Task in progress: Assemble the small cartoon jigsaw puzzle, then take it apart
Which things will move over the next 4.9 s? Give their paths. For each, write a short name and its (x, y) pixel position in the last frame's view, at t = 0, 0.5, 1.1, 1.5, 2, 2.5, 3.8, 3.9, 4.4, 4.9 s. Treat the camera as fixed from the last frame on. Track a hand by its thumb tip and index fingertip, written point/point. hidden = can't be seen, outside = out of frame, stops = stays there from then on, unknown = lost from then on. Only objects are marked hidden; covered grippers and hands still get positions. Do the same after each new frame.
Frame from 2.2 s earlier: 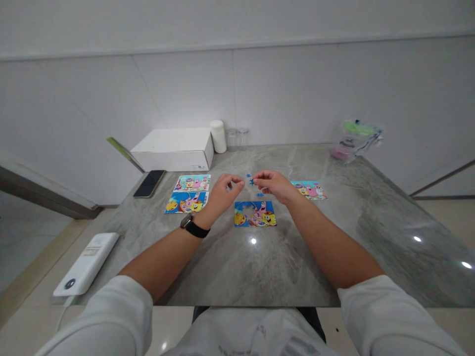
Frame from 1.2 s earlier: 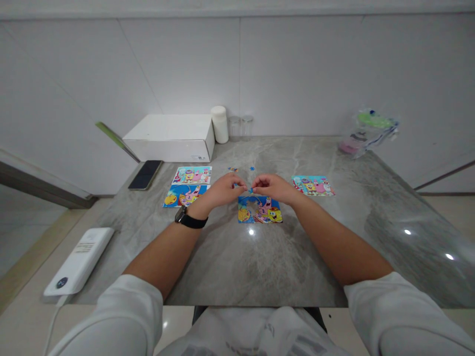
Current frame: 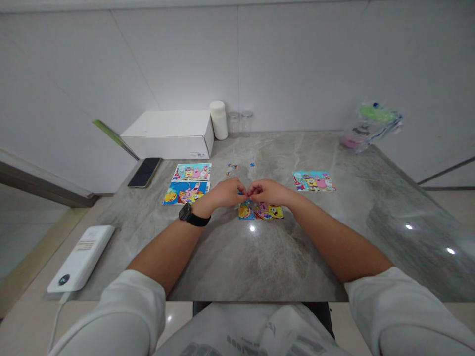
left hand: (246, 197)/(245, 198) (240, 208)/(242, 199) (246, 211)/(245, 202) (245, 211)/(244, 201) (243, 203)/(244, 200) (244, 202)/(244, 200) (225, 177)/(226, 172) (226, 178)/(229, 173) (233, 181)/(235, 178) (233, 181)/(235, 179)
right hand: (251, 200)/(249, 199) (252, 201)/(250, 201) (251, 203)/(250, 203) (251, 203)/(249, 203) (251, 203)/(248, 203) (257, 185)/(255, 186) (271, 170)/(267, 159) (272, 170)/(268, 160) (273, 172)/(269, 163) (275, 171)/(271, 163)

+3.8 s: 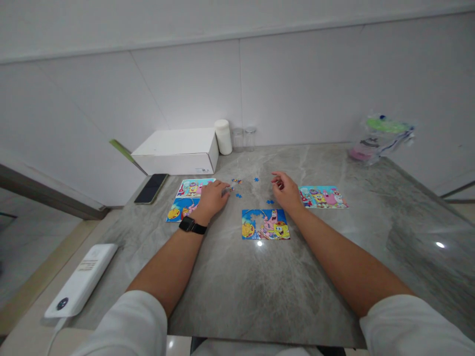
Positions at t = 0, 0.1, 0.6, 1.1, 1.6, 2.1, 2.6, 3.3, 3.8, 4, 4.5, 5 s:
blue jigsaw piece: (270, 202) (270, 202) (270, 202) (270, 202) (270, 202) (269, 203) (260, 203) (251, 213) stops
left hand: (228, 193)/(230, 188) (230, 194)/(232, 188) (236, 197)/(239, 194) (237, 197)/(239, 195) (236, 194)/(239, 186) (238, 195)/(241, 189) (248, 203)/(248, 201) (247, 214)/(247, 214) (247, 213)/(246, 217) stops
right hand: (276, 185)/(271, 174) (277, 186)/(272, 175) (277, 188)/(273, 178) (280, 187)/(275, 178) (269, 199)/(268, 199) (274, 204)/(271, 203) (263, 205)/(261, 204) (254, 216)/(254, 212) (251, 214)/(252, 210) stops

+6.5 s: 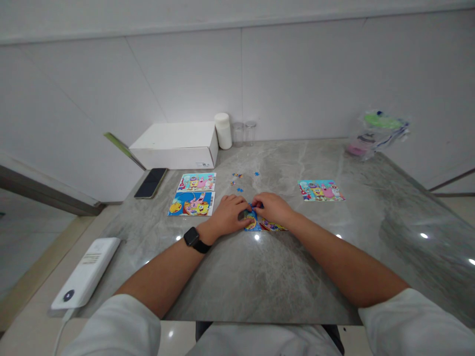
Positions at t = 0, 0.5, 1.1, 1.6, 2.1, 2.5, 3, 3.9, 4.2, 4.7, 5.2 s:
blue jigsaw piece: (257, 174) (257, 174) (257, 174) (257, 174) (257, 174) hidden hidden (254, 187) (249, 190) (257, 189) (258, 195)
left hand: (252, 221)/(251, 212) (252, 220)/(253, 213) (253, 221)/(252, 214) (250, 213)/(249, 213) (248, 181)/(249, 176) (258, 176)/(254, 171) (255, 178)/(257, 176) (258, 190)/(256, 188) (251, 196)/(245, 189) (249, 185)/(252, 186) (257, 194)/(255, 198)
right hand: (256, 209)/(253, 208) (256, 209)/(255, 210) (256, 210)/(253, 210) (282, 176)/(281, 178) (280, 175)/(278, 177) (280, 174)/(277, 177) (278, 174)/(276, 177) (270, 180)/(269, 182) (261, 184)/(259, 182) (256, 191)/(256, 185) (258, 196)/(259, 193)

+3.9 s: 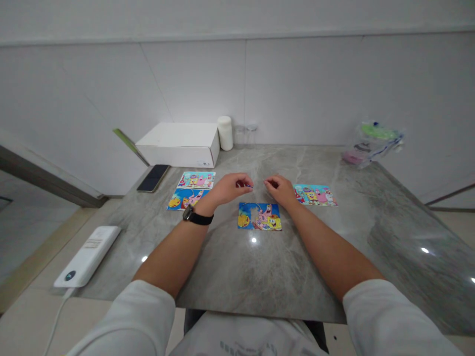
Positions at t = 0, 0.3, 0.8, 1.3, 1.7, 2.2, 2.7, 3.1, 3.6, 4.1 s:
blue jigsaw piece: (249, 187) (244, 190) (251, 189) (253, 195) (250, 205) stops
left hand: (253, 190)/(251, 188) (246, 195)/(241, 188) (245, 185)/(247, 186) (252, 194)/(250, 198) (246, 205)/(247, 205) (246, 207)/(246, 207) (247, 206)/(245, 207) (249, 206)/(245, 207) (252, 206)/(245, 207) (246, 200)/(243, 204)
right hand: (266, 182)/(265, 184) (257, 185)/(255, 183) (251, 191)/(252, 185) (252, 195)/(254, 193) (257, 207)/(255, 206) (256, 207)/(253, 207) (256, 207)/(253, 208) (259, 200)/(257, 201) (256, 207)/(256, 207) (256, 207)/(255, 207)

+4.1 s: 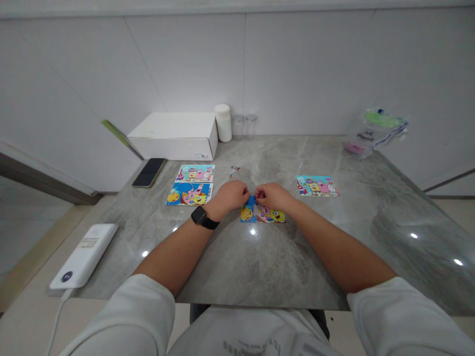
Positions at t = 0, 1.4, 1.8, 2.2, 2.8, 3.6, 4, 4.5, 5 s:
blue jigsaw piece: hidden (238, 183) (238, 183) (239, 186) (256, 189) (256, 198) stops
left hand: (247, 193)/(244, 197) (227, 174)/(229, 171) (236, 184)/(237, 183) (237, 188)/(238, 188) (256, 190)/(255, 187) (252, 195)/(253, 193) (252, 200)/(252, 199) stops
right hand: (258, 200)/(257, 200) (277, 170)/(272, 174) (274, 171)/(271, 176) (273, 171)/(270, 176) (256, 188)/(253, 184) (262, 198)/(261, 198) (261, 201)/(259, 202) (261, 200)/(257, 200) (262, 198)/(258, 198)

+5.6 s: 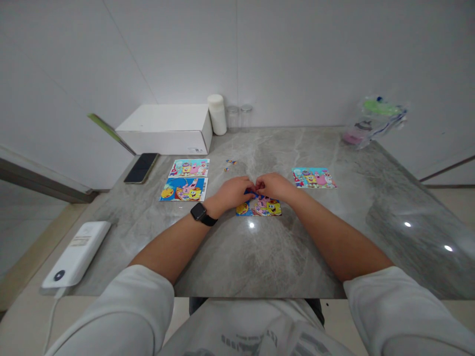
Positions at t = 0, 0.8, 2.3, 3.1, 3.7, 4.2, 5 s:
multicolored jigsaw piece: (233, 161) (233, 161) (233, 161) (233, 161) (234, 158) (241, 162) (249, 155)
left hand: (254, 196)/(254, 193) (253, 196)/(253, 194) (238, 208)/(238, 192) (225, 169)/(223, 166) (231, 163)/(234, 160) (241, 166)/(238, 165) (250, 159)/(244, 153)
right hand: (259, 192)/(256, 191) (257, 192)/(255, 193) (272, 205)/(267, 196) (269, 174)/(263, 173) (269, 173)/(264, 173) (267, 174)/(261, 175) (249, 158)/(251, 165)

